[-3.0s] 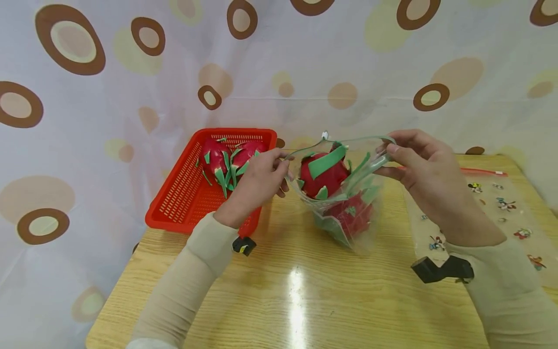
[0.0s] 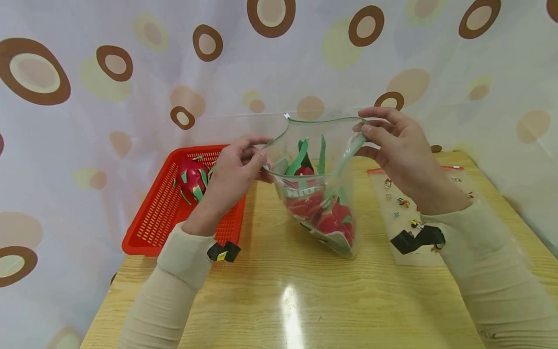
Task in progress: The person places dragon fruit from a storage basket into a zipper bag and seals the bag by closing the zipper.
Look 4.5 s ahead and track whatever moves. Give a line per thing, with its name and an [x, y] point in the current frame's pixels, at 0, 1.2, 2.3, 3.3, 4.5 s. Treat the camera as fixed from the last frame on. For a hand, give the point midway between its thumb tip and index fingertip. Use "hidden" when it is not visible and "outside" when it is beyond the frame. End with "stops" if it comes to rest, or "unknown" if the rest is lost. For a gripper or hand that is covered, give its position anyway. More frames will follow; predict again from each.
left hand: [277, 148] [292, 146] [267, 152] [267, 152] [262, 148]
right hand: [362, 122] [346, 163] [355, 151] [394, 112] [355, 167]

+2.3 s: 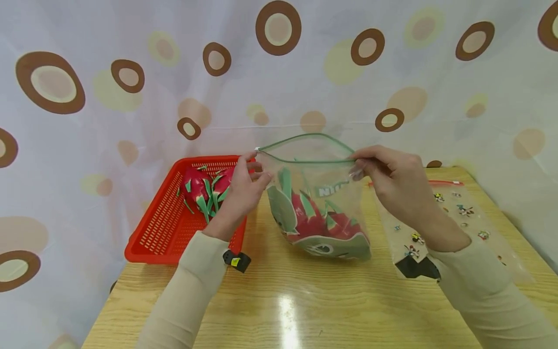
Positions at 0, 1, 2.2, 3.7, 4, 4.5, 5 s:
green-zip dinosaur bag with dragon fruit: [316, 204] [327, 197] [314, 199] [316, 206] [318, 210] [318, 208] [319, 205]
left hand: [272, 162] [272, 162] [267, 158] [273, 176] [284, 183] [279, 178] [280, 174]
right hand: [357, 163] [394, 127] [357, 179] [369, 168] [371, 165] [369, 169] [383, 175]

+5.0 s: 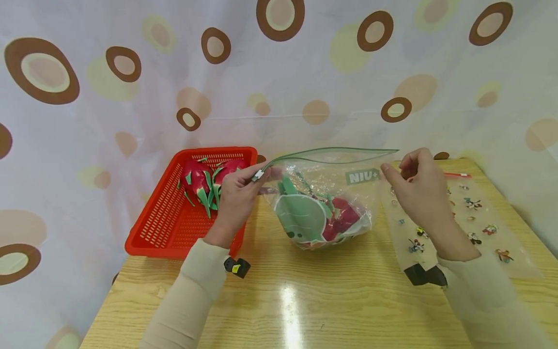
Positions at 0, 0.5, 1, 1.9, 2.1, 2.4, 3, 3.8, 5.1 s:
left hand: [281, 168] [282, 168] [283, 168] [291, 171] [292, 172] [286, 174] [288, 176] [287, 171] [290, 169]
right hand: [390, 169] [336, 187] [296, 189] [282, 188] [284, 187] [289, 182] [294, 177] [302, 163] [310, 161]

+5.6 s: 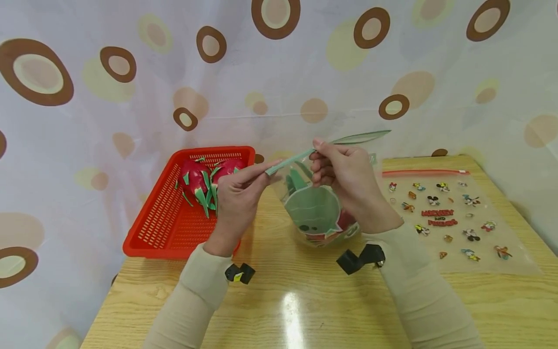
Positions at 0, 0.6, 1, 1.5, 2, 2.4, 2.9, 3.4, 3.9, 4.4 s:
left hand: [283, 168] [274, 165] [270, 163] [263, 161] [255, 160] [255, 159] [268, 172] [288, 201] [291, 208] [293, 209]
right hand: [318, 151] [341, 144] [350, 141] [362, 139] [379, 136] [380, 136] [374, 141] [369, 153] [369, 186] [353, 214]

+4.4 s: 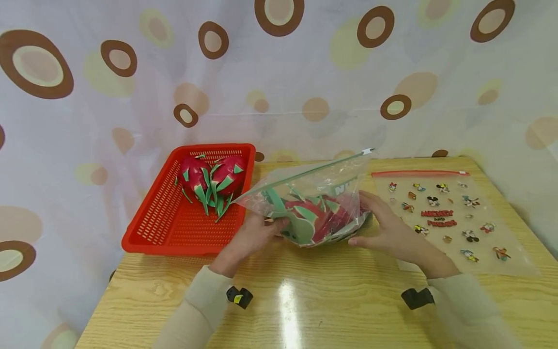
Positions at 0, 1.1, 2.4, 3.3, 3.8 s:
green-zip dinosaur bag with dragon fruit: [314, 203] [318, 190] [317, 204] [312, 193] [309, 189]
left hand: [294, 209] [297, 201] [307, 191] [327, 213] [319, 203]
right hand: [354, 215] [349, 207] [351, 192] [330, 216] [321, 206]

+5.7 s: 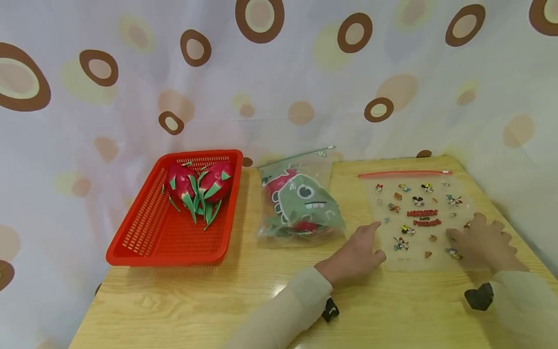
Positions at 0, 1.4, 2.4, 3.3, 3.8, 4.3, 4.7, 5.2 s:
red-zip Mickey Mouse bag: [427, 218] [409, 214] [390, 235] [379, 229] [359, 218] [358, 213] [363, 211] [370, 204]
left hand: [382, 233] [373, 198] [357, 203] [361, 193] [353, 187] [347, 185] [337, 193] [328, 197]
right hand: [458, 226] [449, 205] [417, 197] [368, 199] [346, 204] [360, 200] [374, 190] [395, 182]

